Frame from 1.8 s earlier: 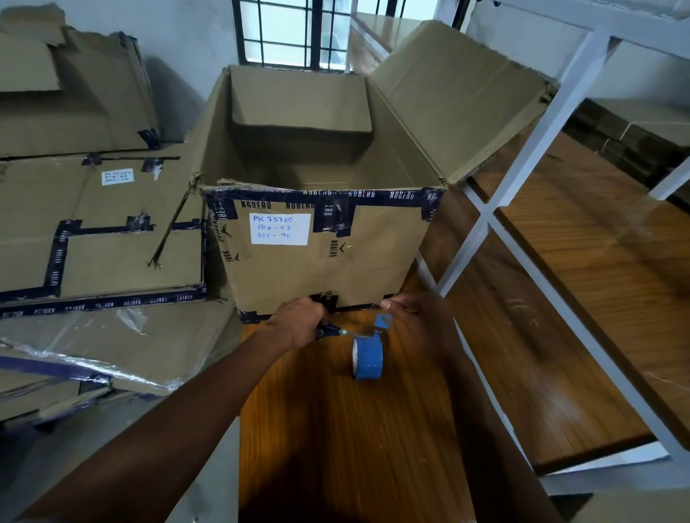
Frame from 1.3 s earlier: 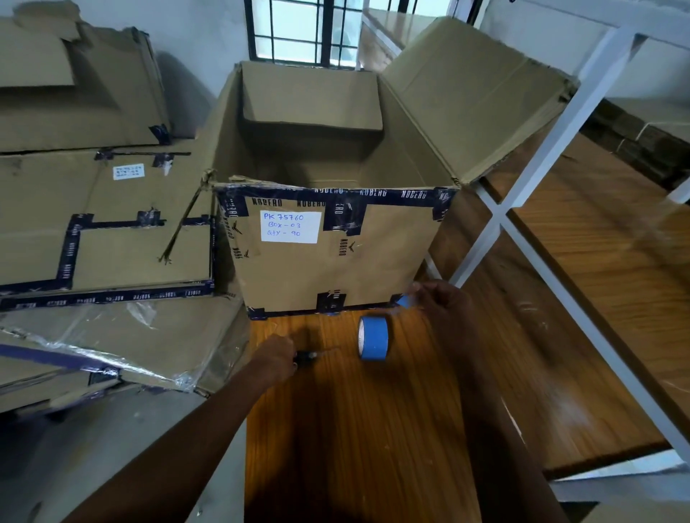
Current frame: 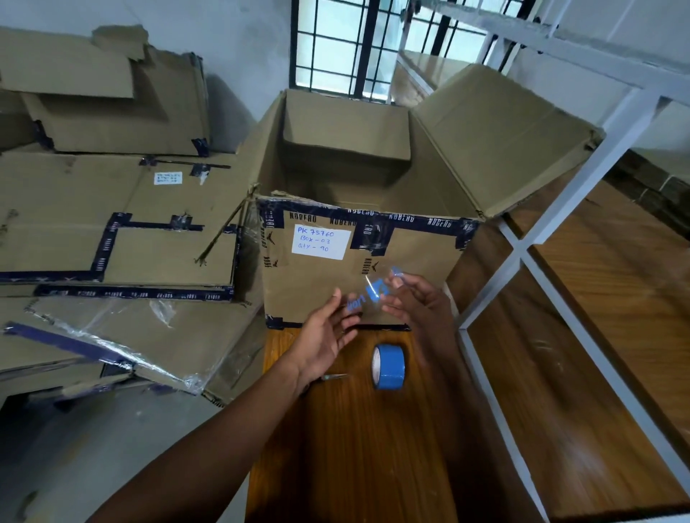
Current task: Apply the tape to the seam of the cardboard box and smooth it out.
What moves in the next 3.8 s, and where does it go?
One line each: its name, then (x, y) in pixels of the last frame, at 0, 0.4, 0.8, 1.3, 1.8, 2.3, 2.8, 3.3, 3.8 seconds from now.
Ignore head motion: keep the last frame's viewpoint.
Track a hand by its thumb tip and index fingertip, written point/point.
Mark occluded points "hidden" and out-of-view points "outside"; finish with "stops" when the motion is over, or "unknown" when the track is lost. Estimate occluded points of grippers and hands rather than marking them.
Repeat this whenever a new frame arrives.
strip of clear tape with blue print: (373, 290) (371, 285) (368, 277) (348, 285) (335, 274) (291, 294) (293, 268) (321, 272) (313, 276)
left hand: (338, 292)/(358, 297) (331, 301)/(334, 292) (332, 292)/(343, 292) (322, 300)/(308, 276) (302, 278)/(293, 247) (282, 268)/(276, 249) (281, 243)/(267, 232) (277, 240)/(283, 245) (234, 222)/(226, 247)
right hand: (398, 283)/(392, 274) (394, 286)/(390, 273) (385, 281)/(379, 269) (378, 290)/(374, 270) (372, 293)/(389, 260) (290, 339)/(330, 271) (276, 301)/(308, 268) (356, 278)/(355, 273) (331, 268)/(335, 264)

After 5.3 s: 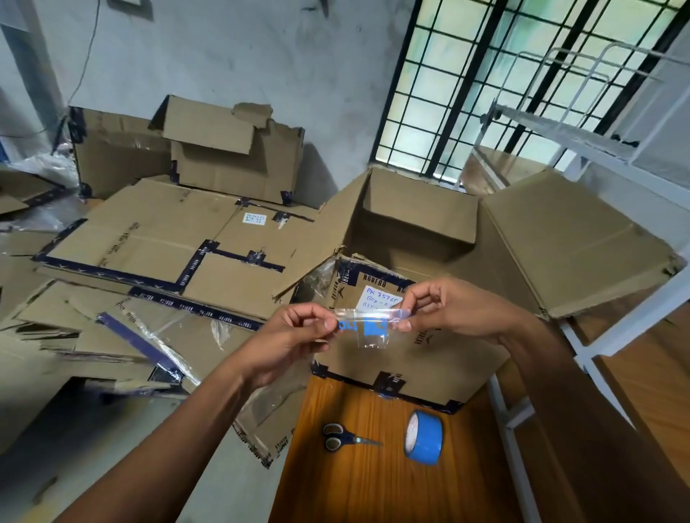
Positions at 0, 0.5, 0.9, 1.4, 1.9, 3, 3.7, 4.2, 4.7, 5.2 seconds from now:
strip of clear tape with blue print: (369, 326) (396, 246) (391, 248) (387, 262) (385, 266) (389, 264) (392, 258) (382, 255) (385, 260) (380, 263)
left hand: (331, 327)/(336, 328) (366, 234)/(366, 234) (367, 237)/(367, 235) (363, 248)/(364, 246) (359, 255)/(360, 255) (368, 255)/(364, 256) (374, 247)/(373, 246) (369, 250)/(374, 236) (373, 256)/(376, 255) (364, 259)/(371, 259)
right hand: (406, 328)/(405, 323) (421, 261)/(423, 254) (410, 264)/(411, 258) (408, 273)/(408, 271) (407, 279)/(406, 276) (411, 279)/(409, 277) (418, 266)/(420, 253) (382, 267)/(383, 248) (387, 267)/(388, 265) (389, 270)/(392, 269)

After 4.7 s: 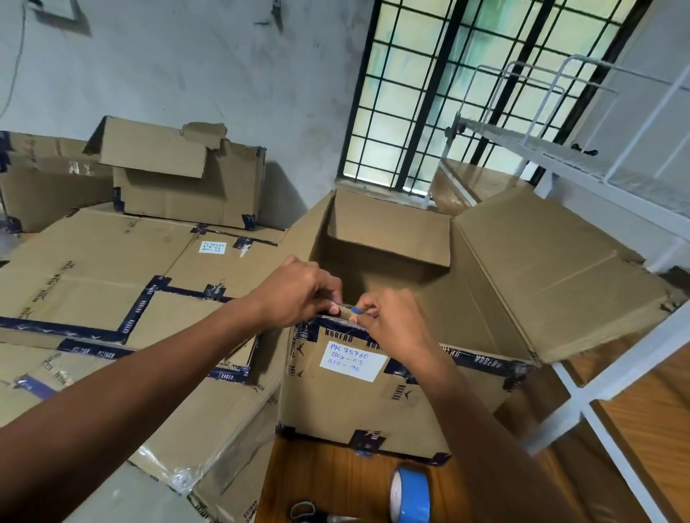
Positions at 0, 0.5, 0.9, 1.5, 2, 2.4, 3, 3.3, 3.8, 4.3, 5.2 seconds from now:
strip of clear tape with blue print: (349, 308) (343, 315) (344, 320) (341, 325) (334, 324) (341, 324) (354, 329) (348, 328) (347, 330) (347, 329) (346, 322)
left hand: (334, 305)/(338, 304) (323, 311)/(331, 311) (321, 313)/(330, 313) (312, 326)/(324, 312) (294, 312)/(295, 346) (327, 316)/(329, 327) (323, 320)/(323, 330) (322, 317)/(325, 327) (318, 324)/(319, 336) (315, 321)/(314, 334) (312, 324)/(300, 338)
right hand: (352, 317)/(353, 314) (354, 322)/(358, 321) (364, 326)/(361, 325) (369, 336)/(365, 325) (373, 344)/(369, 325) (375, 340)/(371, 325) (390, 325)/(372, 350) (379, 334)/(373, 339) (380, 345)/(376, 341) (379, 340)/(377, 351) (385, 344)/(395, 353)

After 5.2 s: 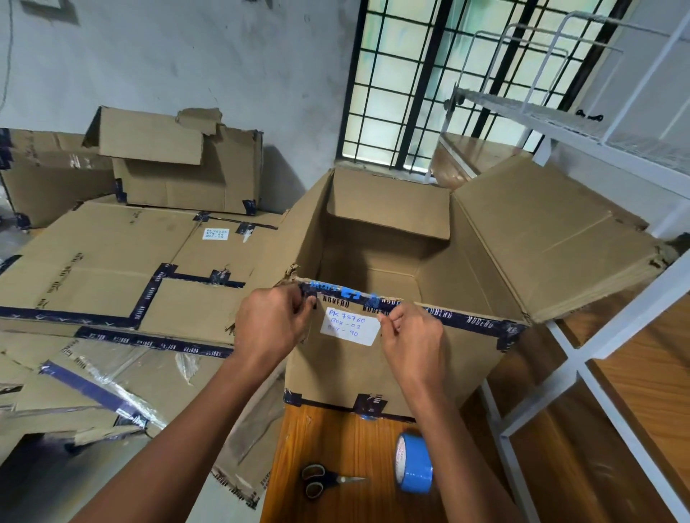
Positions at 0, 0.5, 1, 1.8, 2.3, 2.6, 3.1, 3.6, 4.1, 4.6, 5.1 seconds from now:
left hand: (312, 296)/(301, 310) (353, 289)/(351, 285) (344, 295)/(343, 291) (344, 292)/(352, 287) (345, 292)/(350, 291) (342, 290)/(351, 287) (337, 292)/(346, 284) (326, 291)/(337, 291) (324, 288)/(339, 279) (321, 283)/(330, 281) (312, 285)/(326, 278)
right hand: (383, 313)/(393, 321) (364, 291)/(363, 292) (367, 303)/(375, 302) (352, 300)/(358, 293) (356, 296)/(361, 301) (352, 296)/(364, 301) (357, 294)/(364, 292) (342, 292)/(349, 297) (359, 301)/(357, 299) (364, 293)/(361, 299) (371, 298)/(370, 299)

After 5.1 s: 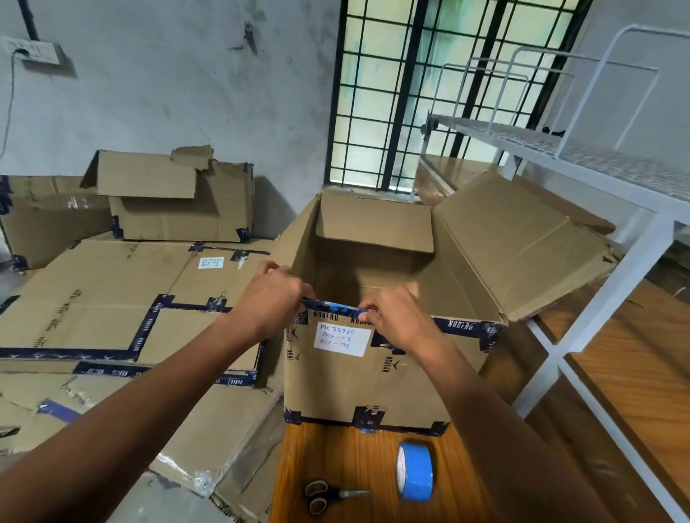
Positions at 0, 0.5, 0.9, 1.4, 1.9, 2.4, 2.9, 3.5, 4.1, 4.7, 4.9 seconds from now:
strip of clear tape with blue print: (333, 308) (335, 307) (332, 306) hidden hidden hidden (351, 313) (343, 310) (334, 307) stops
left hand: (303, 301)/(316, 293) (314, 305)/(325, 296) (318, 302)/(327, 299) (325, 304)/(343, 299) (329, 305)/(344, 297) (336, 310)/(350, 299) (328, 317)/(349, 302) (328, 300)/(335, 299) (315, 304)/(328, 297) (311, 303)/(321, 302) (310, 301)/(319, 296)
right hand: (358, 309)/(358, 311) (343, 317)/(346, 299) (342, 304)/(343, 308) (355, 305)/(354, 311) (354, 307)/(352, 314) (362, 311)/(362, 319) (355, 311)/(357, 316) (348, 302)/(347, 310) (339, 312)/(341, 309) (341, 306)/(342, 314) (348, 309)/(344, 307)

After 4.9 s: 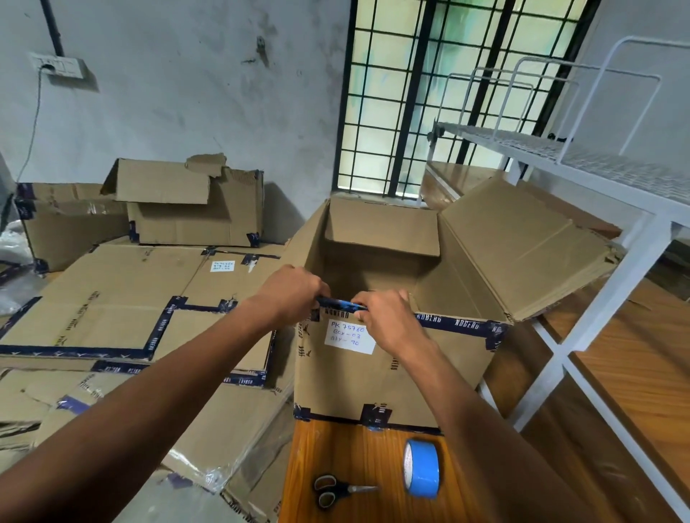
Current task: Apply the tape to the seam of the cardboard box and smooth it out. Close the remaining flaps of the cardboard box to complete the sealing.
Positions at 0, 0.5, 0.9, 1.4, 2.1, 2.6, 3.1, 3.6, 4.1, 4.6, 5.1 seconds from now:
left hand: (320, 299)/(329, 294) (316, 295)/(318, 291) (331, 306)/(341, 298) (325, 308)/(335, 303) (321, 299)/(324, 296) (347, 282)/(321, 289) (323, 277)/(318, 264) (345, 302)/(325, 313) (326, 254)/(312, 236) (323, 262)/(316, 268) (322, 262)/(317, 268)
right hand: (356, 307)/(353, 305) (366, 303)/(364, 310) (347, 307)/(348, 304) (344, 306)/(346, 304) (359, 314)/(368, 304) (380, 343)/(411, 299) (379, 342)/(413, 297) (382, 345)/(411, 301) stops

